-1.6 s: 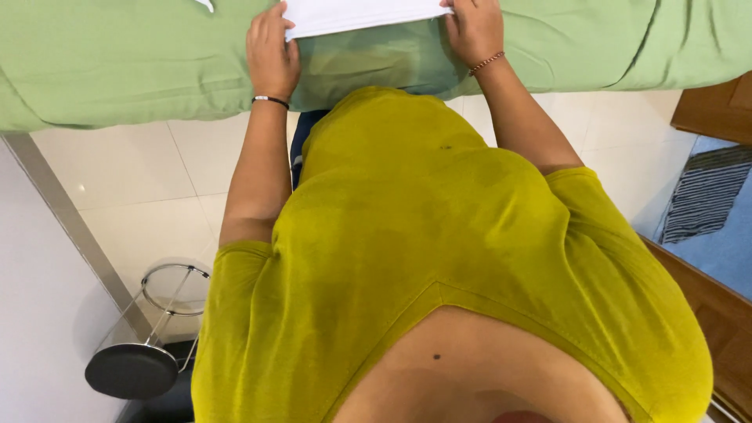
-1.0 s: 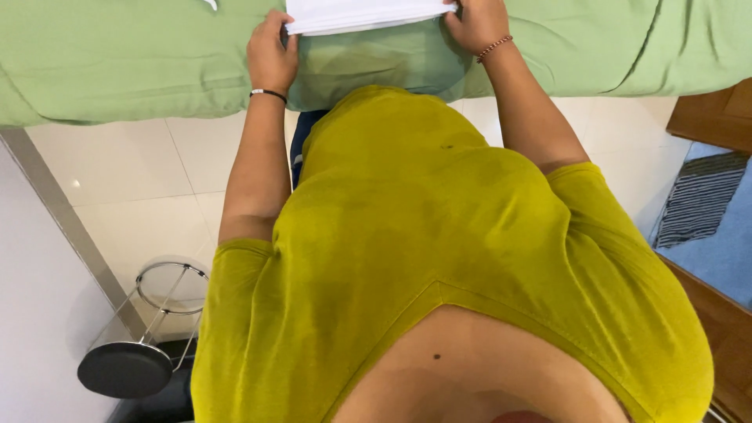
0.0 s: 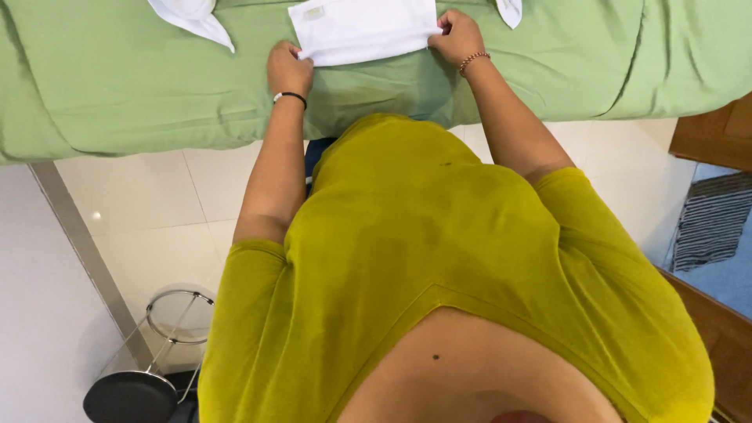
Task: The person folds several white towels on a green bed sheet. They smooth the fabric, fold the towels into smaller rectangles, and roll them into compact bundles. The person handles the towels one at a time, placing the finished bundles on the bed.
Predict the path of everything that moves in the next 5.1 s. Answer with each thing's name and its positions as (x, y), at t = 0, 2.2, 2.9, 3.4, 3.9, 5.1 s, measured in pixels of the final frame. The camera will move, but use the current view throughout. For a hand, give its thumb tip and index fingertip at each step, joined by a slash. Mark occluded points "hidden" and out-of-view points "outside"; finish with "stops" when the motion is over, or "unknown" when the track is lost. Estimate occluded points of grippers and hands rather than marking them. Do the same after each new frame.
small white towel: (367, 31) (368, 33) (375, 41) (373, 39) (365, 34) (382, 13)
left hand: (305, 58)/(297, 54) (305, 53)/(290, 18) (364, 58)/(357, 52) (364, 52)/(354, 37) (357, 10)/(357, 5) outside
right hand: (429, 39)/(440, 29) (433, 16)/(442, 12) (385, 39)/(384, 24) (381, 42)/(389, 28) unknown

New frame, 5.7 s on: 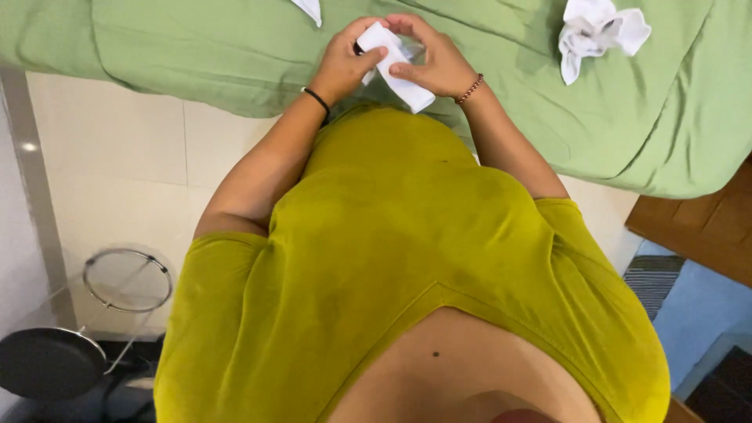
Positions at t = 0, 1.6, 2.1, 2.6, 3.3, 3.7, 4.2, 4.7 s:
small white towel: (395, 66) (318, 31) (300, 23) (301, 21) (299, 27) (315, 25) (497, 106) (497, 106)
left hand: (385, 52)/(386, 25) (344, 25)/(344, 15) (340, 24)/(332, 19) (333, 26)/(330, 24) (335, 28)/(328, 26) (325, 26)/(315, 13) (308, 22)/(289, 8) (294, 63)/(256, 21)

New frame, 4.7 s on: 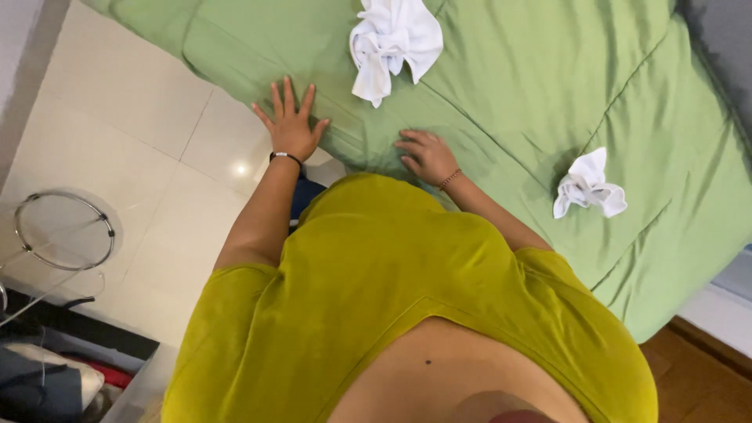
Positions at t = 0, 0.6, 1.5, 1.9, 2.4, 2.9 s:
left hand: (325, 119)/(307, 81) (279, 120)/(252, 82) (161, 56)/(136, 25) (188, 68)/(170, 28) (208, 47)/(203, 3) (253, 17)/outside
right hand: (404, 158)/(398, 144) (370, 123)/(381, 86) (384, 172)/(393, 141) (355, 91)/(371, 71) (341, 122)/(373, 104) (334, 126)/(364, 104)

